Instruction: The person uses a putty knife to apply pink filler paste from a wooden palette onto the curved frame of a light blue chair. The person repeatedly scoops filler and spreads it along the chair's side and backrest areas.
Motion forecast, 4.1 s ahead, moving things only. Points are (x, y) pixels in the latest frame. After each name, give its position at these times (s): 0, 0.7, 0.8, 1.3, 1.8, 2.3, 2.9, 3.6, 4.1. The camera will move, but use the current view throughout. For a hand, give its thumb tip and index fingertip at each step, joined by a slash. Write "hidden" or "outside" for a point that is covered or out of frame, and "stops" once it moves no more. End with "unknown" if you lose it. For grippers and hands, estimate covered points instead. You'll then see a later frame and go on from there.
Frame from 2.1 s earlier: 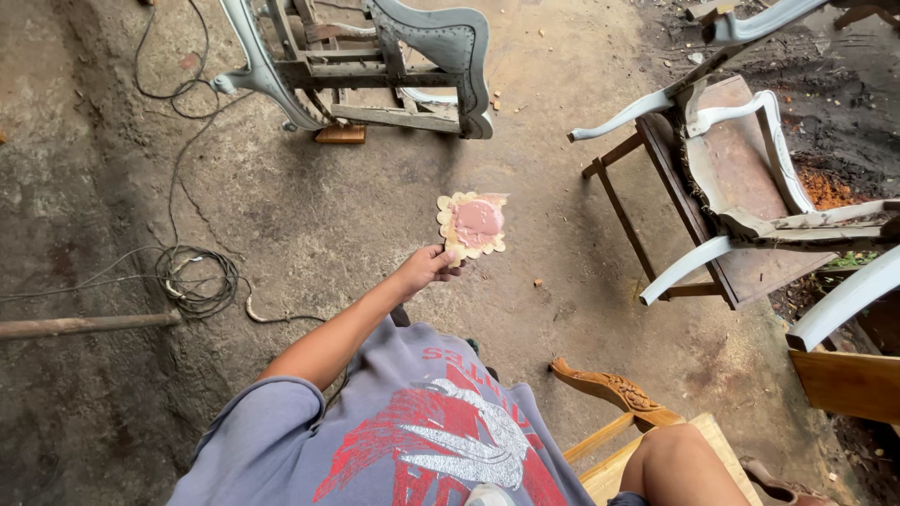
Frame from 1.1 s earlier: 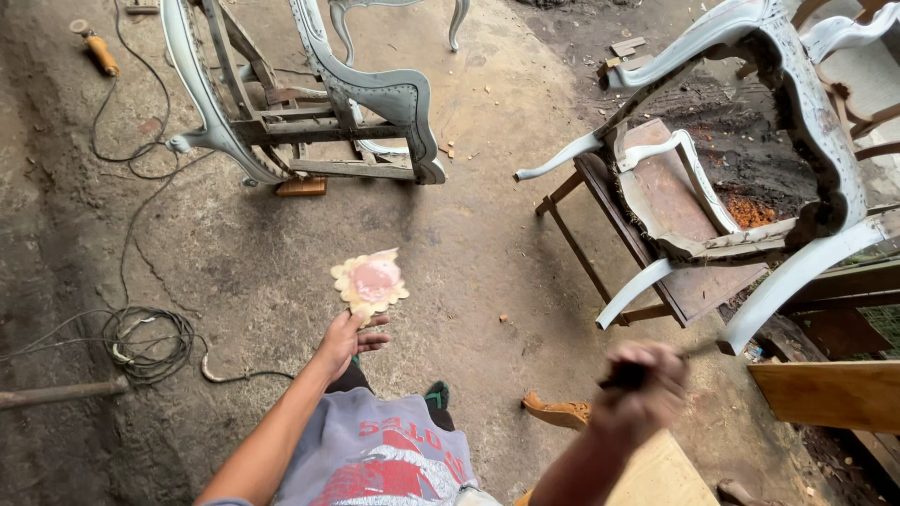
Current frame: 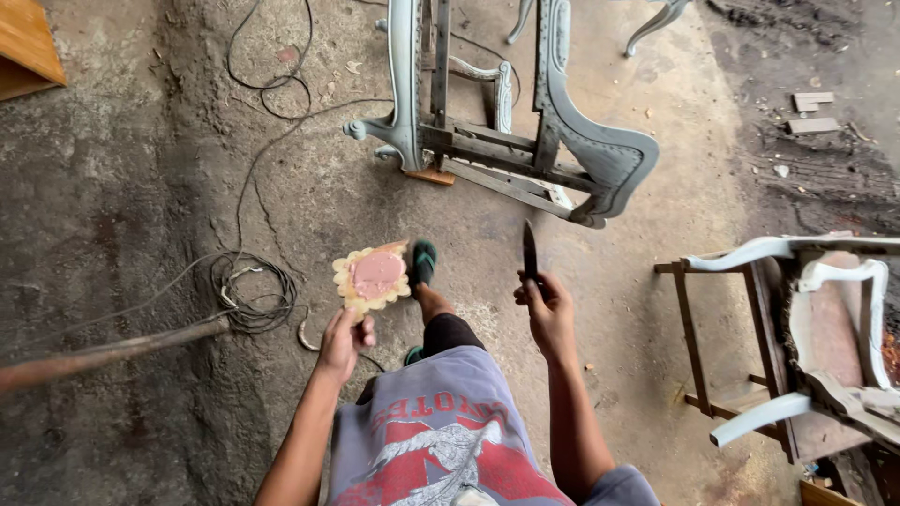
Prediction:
scalloped wooden palette with pink filler: (373, 277) (272, 72) (281, 41) outside outside outside outside outside outside
dark-handled putty knife: (530, 257) outside outside outside outside outside outside outside outside
left hand: (353, 306)/(367, 310) (252, 94)/(271, 104) (260, 60)/(277, 71) outside outside outside outside outside outside
right hand: (530, 280)/(524, 272) (446, 9)/(442, 15) outside/(438, 4) outside outside outside outside outside outside

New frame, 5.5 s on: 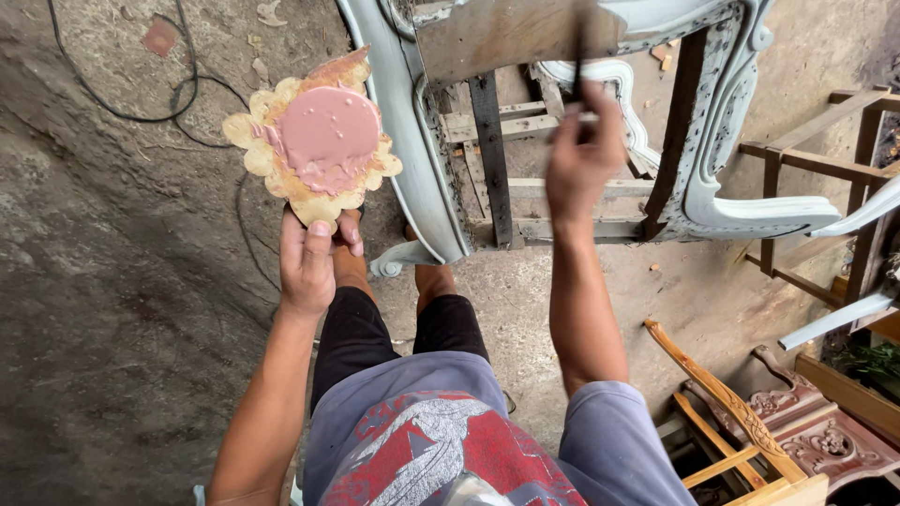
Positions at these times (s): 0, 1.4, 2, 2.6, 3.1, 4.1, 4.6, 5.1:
scalloped wooden palette with pink filler: (316, 145) (279, 164) (330, 134) (319, 116) (313, 106) (429, 132) (456, 142) (459, 147)
dark-handled putty knife: (581, 77) hidden (547, 36) (472, 100) (598, 81) (552, 209) (532, 224) (507, 204)
left hand: (319, 221)/(334, 205) (293, 240)/(312, 234) (316, 174)/(333, 147) (330, 176)/(346, 145) (323, 186)/(338, 150) (406, 201)/(424, 197) (427, 210)/(444, 197) (434, 219)/(444, 211)
right hand: (570, 106)/(576, 84) (528, 114)/(530, 88) (544, 87)/(549, 58) (501, 122)/(496, 93) (581, 108)/(586, 82) (554, 229)/(558, 212) (545, 248)/(550, 224) (524, 233)/(527, 207)

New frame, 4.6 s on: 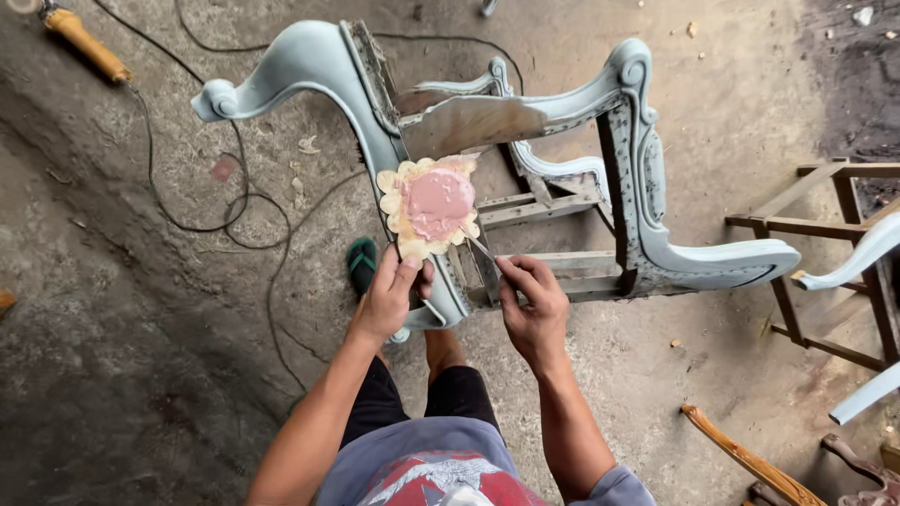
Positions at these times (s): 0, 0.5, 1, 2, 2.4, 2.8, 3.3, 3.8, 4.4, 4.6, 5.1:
scalloped wooden palette with pink filler: (430, 205) (431, 207) (432, 202) (389, 194) (383, 197) (385, 196) (385, 196) (385, 195) (386, 197) (386, 197) (351, 209)
dark-handled putty knife: (491, 259) (471, 246) (505, 235) (544, 166) (545, 158) (541, 161) (530, 169) (500, 166) (527, 157) (486, 167) (518, 157)
left hand: (410, 256)/(425, 249) (414, 261)/(424, 258) (415, 252)/(427, 252) (382, 247)/(396, 240) (380, 244)/(389, 236) (379, 244)/(389, 237) (379, 244)/(390, 235) (377, 244)/(389, 236) (378, 245)/(390, 237) (378, 243)/(390, 236) (351, 264)/(367, 255)
right hand: (505, 279)/(503, 257) (488, 269)/(485, 247) (511, 246)/(508, 228) (539, 196)/(546, 174) (548, 193)/(552, 168) (539, 197)/(545, 171) (526, 202)/(532, 178) (503, 199)/(508, 174) (520, 195)/(526, 169) (484, 202)/(486, 175) (514, 192)/(517, 168)

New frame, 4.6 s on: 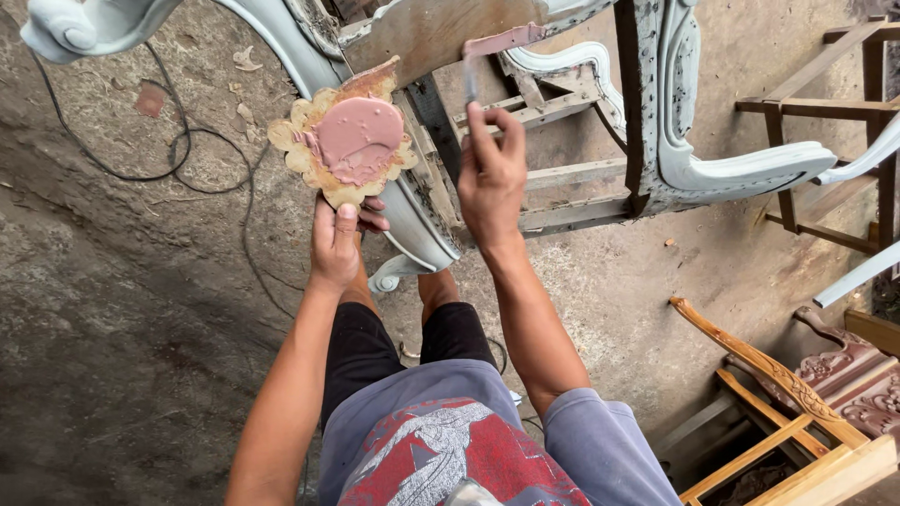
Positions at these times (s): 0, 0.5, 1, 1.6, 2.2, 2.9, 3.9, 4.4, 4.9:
scalloped wooden palette with pink filler: (346, 141) (303, 165) (317, 153) (301, 172) (301, 168) (316, 168) (289, 183) (270, 177) (267, 173)
dark-handled putty knife: (471, 90) (512, 71) (451, 92) (461, 85) (429, 116) (372, 205) (433, 70) (433, 68) (405, 119)
left hand: (345, 203)/(359, 188) (315, 237)/(335, 219) (326, 231)/(346, 218) (310, 241)/(330, 227) (313, 240)/(333, 227) (312, 242)/(332, 225) (295, 253)/(312, 240) (279, 249)/(297, 230) (275, 245)/(293, 224)
right hand: (471, 138)/(471, 102) (509, 121)/(512, 87) (458, 139)/(454, 108) (465, 139)/(462, 101) (448, 160)/(433, 130) (408, 225)/(380, 205) (460, 103)/(444, 76) (454, 106)/(436, 77) (435, 145)/(410, 119)

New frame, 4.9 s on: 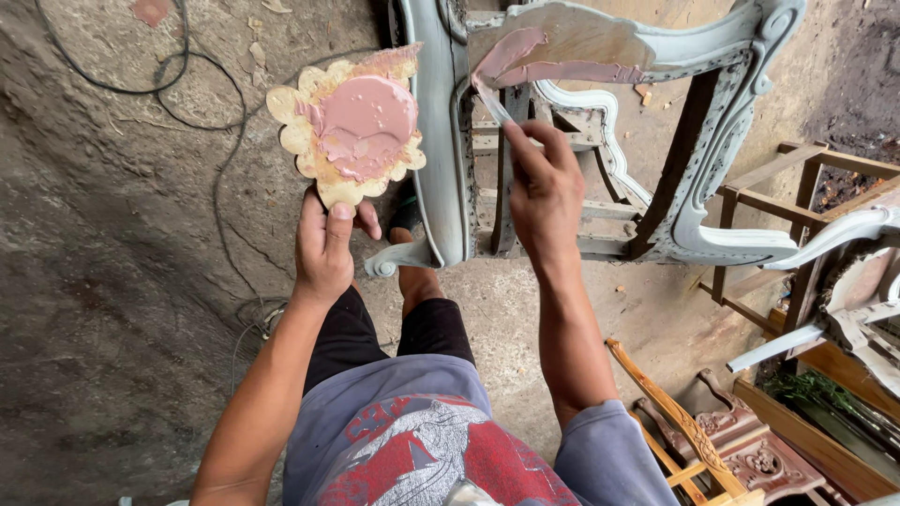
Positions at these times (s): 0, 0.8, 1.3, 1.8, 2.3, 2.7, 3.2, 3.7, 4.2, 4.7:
scalloped wooden palette with pink filler: (350, 128) (334, 126) (338, 125) (335, 125) (331, 127) (334, 128) (337, 137) (334, 139) stops
dark-handled putty knife: (501, 115) (533, 68) (503, 80) (511, 68) (508, 72) (503, 109) (518, 100) (527, 62) (505, 97) (518, 75)
left hand: (340, 204)/(356, 187) (327, 205)/(344, 189) (329, 201)/(345, 186) (329, 202)/(344, 185) (326, 204)/(342, 188) (328, 205)/(341, 188) (331, 213)/(346, 197) (328, 214)/(343, 196) stops
right hand: (519, 148)/(509, 117) (541, 111)/(534, 76) (520, 118)/(501, 87) (526, 102)/(508, 74) (533, 104)/(507, 78) (521, 138)/(499, 111) (533, 135)/(520, 109) (537, 90)/(515, 64) (524, 127)/(501, 104) (538, 107)/(522, 84)

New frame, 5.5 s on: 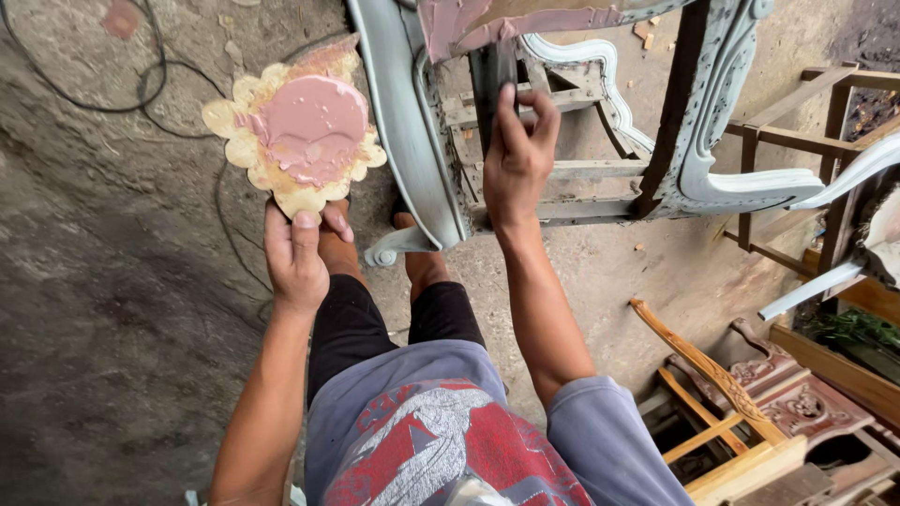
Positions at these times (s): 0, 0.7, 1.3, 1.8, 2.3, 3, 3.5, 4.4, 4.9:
scalloped wooden palette with pink filler: (300, 131) (306, 99) (298, 88) (298, 71) (282, 62) (276, 39) (277, 21) (337, 48) (334, 61)
dark-handled putty knife: (506, 73) (478, 83) (512, 53) (489, 91) (545, 53) (495, 50) (506, 38) (555, 96) (608, 74)
left hand: (304, 213)/(319, 199) (301, 187)/(315, 173) (289, 178)/(305, 166) (284, 168)/(303, 155) (268, 158)/(285, 144) (257, 133)/(277, 121) (250, 122)/(273, 115) (306, 137)/(324, 125) (309, 153)/(323, 139)
right hand: (504, 118)/(505, 87) (478, 130)/(475, 91) (518, 103)/(516, 66) (506, 123)/(501, 94) (541, 96)/(546, 61) (493, 102)/(498, 57) (505, 90)/(505, 58) (550, 122)/(560, 102) (589, 113)/(600, 93)

